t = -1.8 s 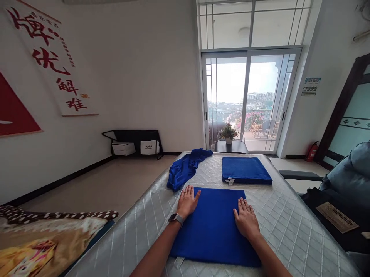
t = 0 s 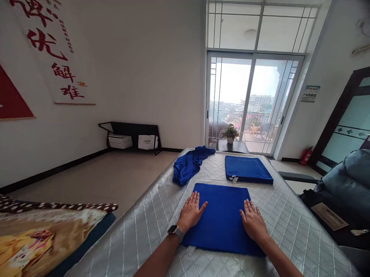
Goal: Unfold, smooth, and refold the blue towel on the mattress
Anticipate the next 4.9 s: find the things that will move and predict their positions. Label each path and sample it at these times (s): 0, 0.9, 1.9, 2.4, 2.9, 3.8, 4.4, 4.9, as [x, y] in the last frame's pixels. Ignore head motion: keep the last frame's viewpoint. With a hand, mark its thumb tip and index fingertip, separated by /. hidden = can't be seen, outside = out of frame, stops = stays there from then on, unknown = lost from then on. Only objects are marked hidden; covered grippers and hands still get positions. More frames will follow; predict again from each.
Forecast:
left hand: [206, 204]/[199, 193] [230, 214]/[227, 200] [201, 222]/[197, 206] [201, 223]/[197, 207] [220, 239]/[220, 218] [194, 257]/[193, 232] unknown
right hand: [241, 213]/[244, 202] [241, 219]/[244, 208] [240, 220]/[244, 208] [242, 235]/[246, 220] [243, 238]/[247, 222] [243, 239]/[247, 223] [241, 213]/[244, 202] [241, 213]/[244, 203]

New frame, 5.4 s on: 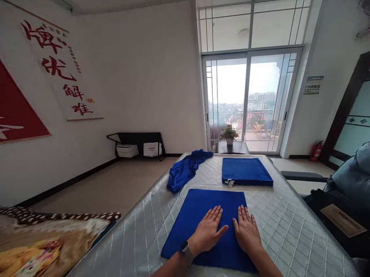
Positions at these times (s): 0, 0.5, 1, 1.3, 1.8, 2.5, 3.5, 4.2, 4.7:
left hand: [225, 228]/[225, 210] [195, 214]/[191, 202] [195, 214]/[190, 201] [195, 214]/[190, 201] [194, 212]/[187, 201] [242, 205]/[238, 195] [201, 195]/[195, 189] stops
right hand: [235, 221]/[239, 209] [235, 220]/[240, 209] [234, 215]/[240, 205] [232, 201]/[237, 193] [234, 201]/[238, 192] [237, 204]/[237, 194] [235, 201]/[238, 193] [233, 209]/[238, 199] [232, 213]/[237, 202]

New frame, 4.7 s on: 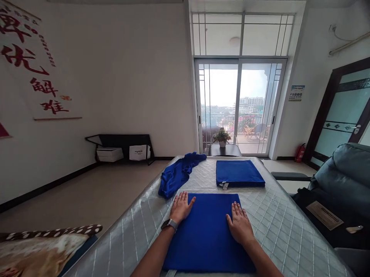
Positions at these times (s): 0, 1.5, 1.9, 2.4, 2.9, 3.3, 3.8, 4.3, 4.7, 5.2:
left hand: [194, 200]/[187, 193] [189, 207]/[183, 198] [189, 206]/[183, 198] [188, 206]/[182, 198] [241, 230]/[240, 214] [200, 224]/[196, 209] [188, 224]/[181, 211] [188, 224]/[181, 211] [215, 235]/[211, 217] [222, 239]/[218, 220]
right hand: [228, 215]/[233, 204] [229, 216]/[233, 205] [230, 217]/[233, 206] [230, 226]/[235, 213] [236, 231]/[234, 215] [232, 227]/[235, 213] [232, 227]/[236, 213] [230, 239]/[236, 223] stops

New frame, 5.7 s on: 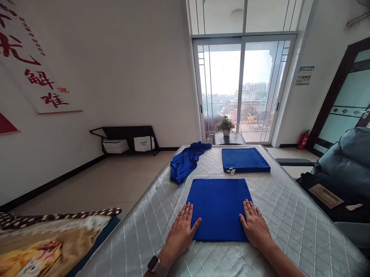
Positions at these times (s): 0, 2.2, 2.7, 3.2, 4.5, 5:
left hand: [199, 221]/[192, 205] [196, 236]/[195, 219] unknown
right hand: [240, 215]/[244, 203] [243, 229]/[245, 215] [238, 205]/[242, 195] [239, 205]/[242, 195] [239, 206]/[241, 195] [220, 213]/[217, 208]

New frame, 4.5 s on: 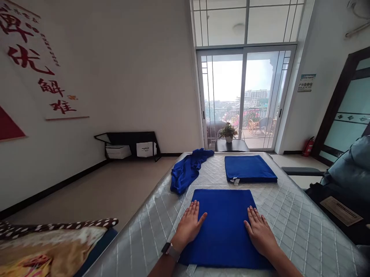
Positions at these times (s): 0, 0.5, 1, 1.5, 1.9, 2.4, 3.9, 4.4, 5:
left hand: [206, 215]/[199, 203] [210, 212]/[205, 200] [227, 230]/[223, 212] [225, 226]/[223, 213] [221, 222]/[221, 217] [216, 217]/[215, 205] [232, 201]/[227, 192] [206, 198]/[200, 190] [206, 198]/[199, 190]
right hand: [246, 223]/[248, 210] [225, 233]/[222, 227] [190, 270]/[186, 260] [186, 270]/[185, 261] [185, 268]/[185, 256] [242, 199]/[240, 190] [244, 201]/[245, 192] stops

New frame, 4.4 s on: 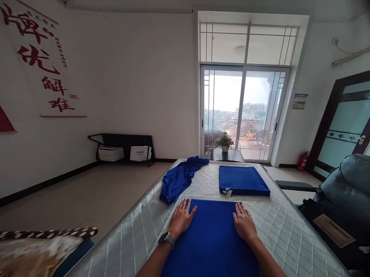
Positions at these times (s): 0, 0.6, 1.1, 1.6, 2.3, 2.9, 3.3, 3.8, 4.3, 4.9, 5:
left hand: [196, 209]/[190, 201] [195, 209]/[189, 201] [196, 209]/[190, 201] [196, 206]/[190, 201] [236, 213]/[235, 205] [193, 207]/[189, 200] [194, 207]/[189, 200] [194, 207]/[189, 200] [193, 207]/[188, 200] [242, 245]/[242, 226] [238, 244]/[237, 224]
right hand: [234, 215]/[236, 205] [233, 214]/[236, 205] [233, 212]/[236, 203] [234, 212]/[237, 202] [236, 213]/[236, 203] [233, 212]/[237, 203] [233, 212]/[236, 202] [235, 215]/[237, 204] [233, 232]/[238, 218] [237, 235]/[236, 220] [235, 234]/[237, 219]

